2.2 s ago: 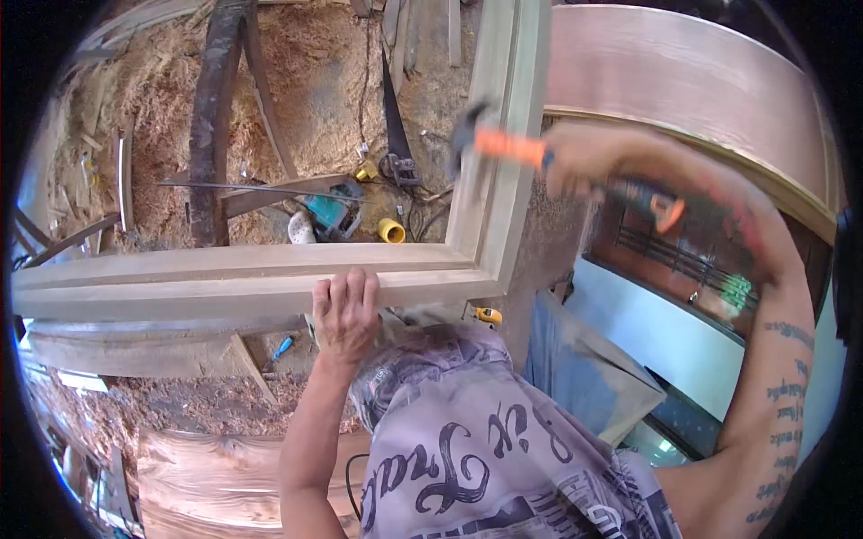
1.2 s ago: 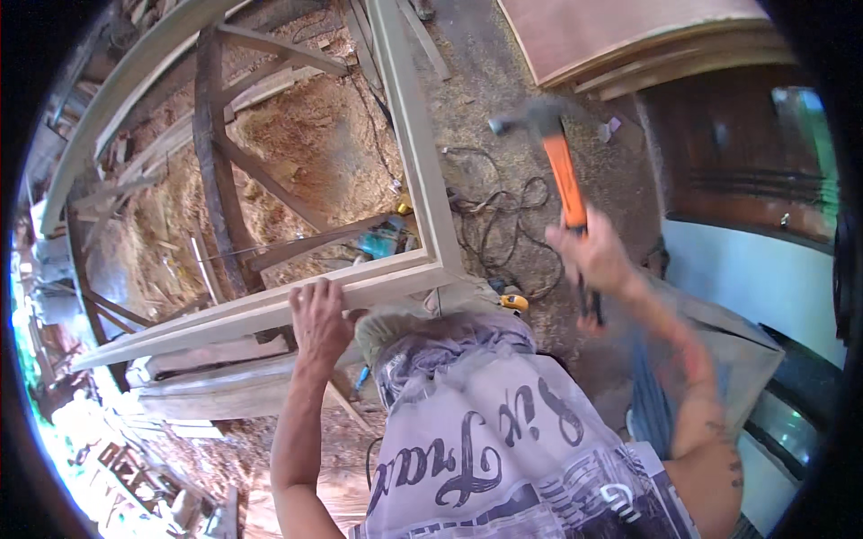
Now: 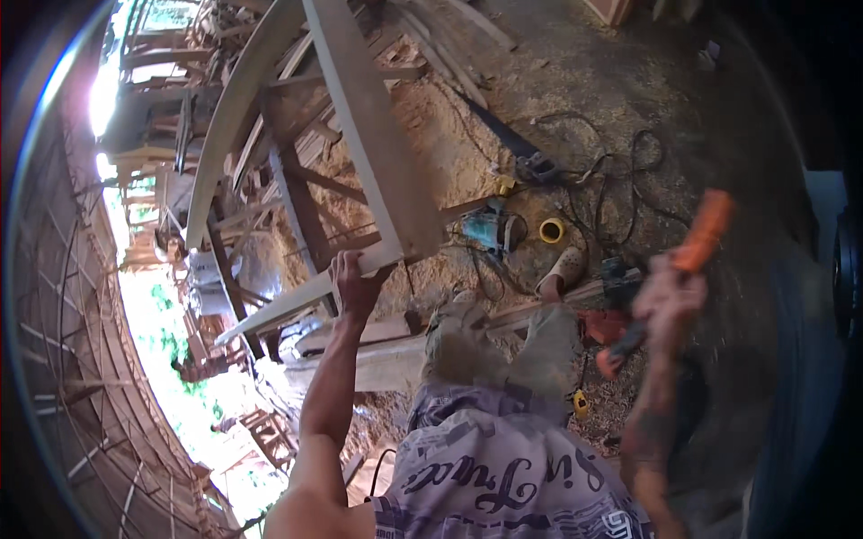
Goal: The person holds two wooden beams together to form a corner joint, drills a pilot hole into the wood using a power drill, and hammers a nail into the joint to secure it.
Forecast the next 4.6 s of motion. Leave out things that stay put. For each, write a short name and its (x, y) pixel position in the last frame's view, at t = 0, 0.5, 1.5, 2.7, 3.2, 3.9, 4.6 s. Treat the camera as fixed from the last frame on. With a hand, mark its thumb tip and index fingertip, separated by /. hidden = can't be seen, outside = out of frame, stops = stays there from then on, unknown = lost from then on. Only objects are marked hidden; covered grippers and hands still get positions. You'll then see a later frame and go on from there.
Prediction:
claw hammer with orange and black handle: (690, 256) (621, 253) (497, 290) (588, 331) (581, 341) (619, 377) (614, 367)
pale wooden frame of joined beams: (367, 115) (367, 107) (387, 116) (387, 123) (406, 141) (374, 114) (370, 115)
left hand: (392, 266)/(364, 255) (390, 261)/(363, 251) (401, 259)/(373, 252) (372, 295)/(350, 247) (369, 287)/(364, 258) (367, 280)/(354, 254) (367, 280)/(352, 254)
right hand: (666, 258)/(664, 254) (605, 279)/(608, 273) (505, 303)/(509, 308) (580, 358)/(587, 359) (568, 362)/(573, 368) (606, 388)/(609, 394) (607, 381)/(610, 385)

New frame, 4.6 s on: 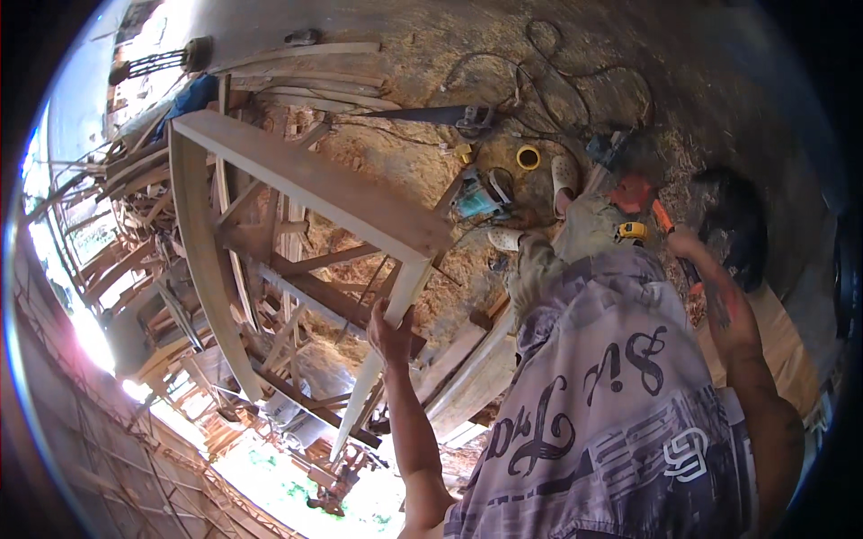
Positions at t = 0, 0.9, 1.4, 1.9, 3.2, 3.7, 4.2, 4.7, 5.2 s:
claw hammer with orange and black handle: (665, 222) (663, 202) (671, 245) (607, 282) (520, 330) (529, 293) (526, 289) (526, 303) (531, 265)
left hand: (410, 310)/(381, 299) (466, 263)/(462, 274) (464, 279)/(481, 273) (406, 323)/(420, 319) (471, 336)/(464, 330) (489, 264)/(504, 259) (490, 253)/(507, 249) (492, 258)/(501, 249) (470, 331)/(469, 308)
right hand: (669, 238)/(674, 240) (668, 225)/(671, 224) (673, 261)/(676, 262) (594, 307)/(602, 307) (531, 350)/(535, 337) (543, 319)/(558, 307) (546, 317)/(553, 305) (538, 329)/(547, 316) (531, 284)/(545, 280)

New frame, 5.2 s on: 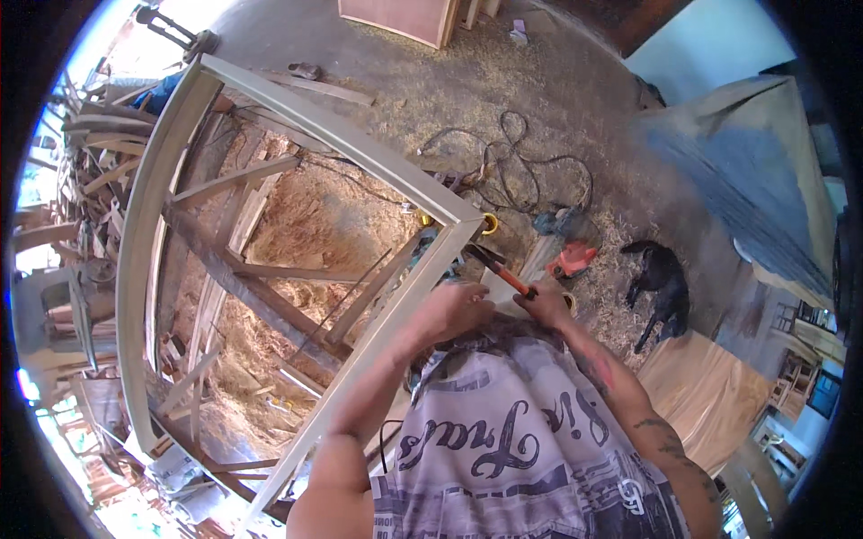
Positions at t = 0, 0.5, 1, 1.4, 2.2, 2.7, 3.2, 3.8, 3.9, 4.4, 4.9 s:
claw hammer with orange and black handle: (515, 282) (498, 299) (494, 305) (499, 295) (481, 274) (529, 286) (529, 320) (572, 260) (582, 253) (619, 180) (567, 97)
pale wooden frame of joined beams: (345, 136) (341, 144) (348, 148) (324, 138) stops
thin metal nail: hidden hidden hidden hidden (432, 254) hidden hidden hidden hidden hidden (380, 26)
left hand: (491, 311)/(483, 295) (429, 299)/(405, 276) (416, 308)/(402, 276) (389, 227)/(409, 244) (371, 233)/(379, 237) (374, 208)/(367, 194) (480, 312)/(479, 306) (541, 263)/(538, 260) (544, 250)/(541, 249) (574, 170)/(576, 165) (387, 17)/(387, 18)
right hand: (518, 297)/(526, 297) (505, 307)/(512, 309) (504, 311)/(506, 313) (511, 305)/(514, 307) (495, 283)/(496, 286) (543, 302)/(545, 304) (542, 340)/(552, 345) (577, 278)/(592, 278) (592, 266)/(605, 265) (623, 195)/(636, 207) (574, 110)/(590, 122)

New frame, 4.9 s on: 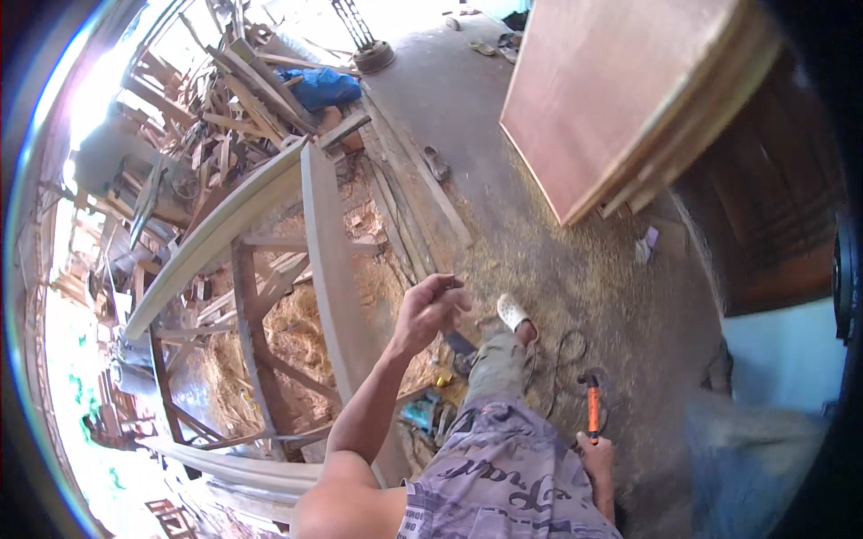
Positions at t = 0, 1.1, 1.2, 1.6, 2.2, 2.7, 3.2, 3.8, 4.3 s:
claw hammer with orange and black handle: (593, 415) (351, 118) (353, 141) (343, 135) (346, 130) (378, 106) (365, 99) (346, 119) (345, 119)
pale wooden frame of joined beams: (340, 290) (329, 244) (330, 241) (316, 230) (302, 225) (292, 218) (292, 234) (321, 237) (315, 243)
left hand: (457, 293)/(461, 285) (337, 225)/(320, 239) (339, 225)/(321, 237) (336, 220)/(318, 230) (317, 193)/(298, 204) (311, 172)/(316, 163) (315, 172)/(304, 184) (341, 195)/(322, 203) (338, 198)/(319, 202)
right hand: (583, 435)/(588, 450) (360, 123)/(364, 120) (368, 139)/(368, 137) (360, 126)/(359, 124) (361, 125)/(360, 123) (391, 105)/(390, 102) (378, 99)/(377, 96) (361, 119)/(360, 117) (360, 114)/(357, 113)

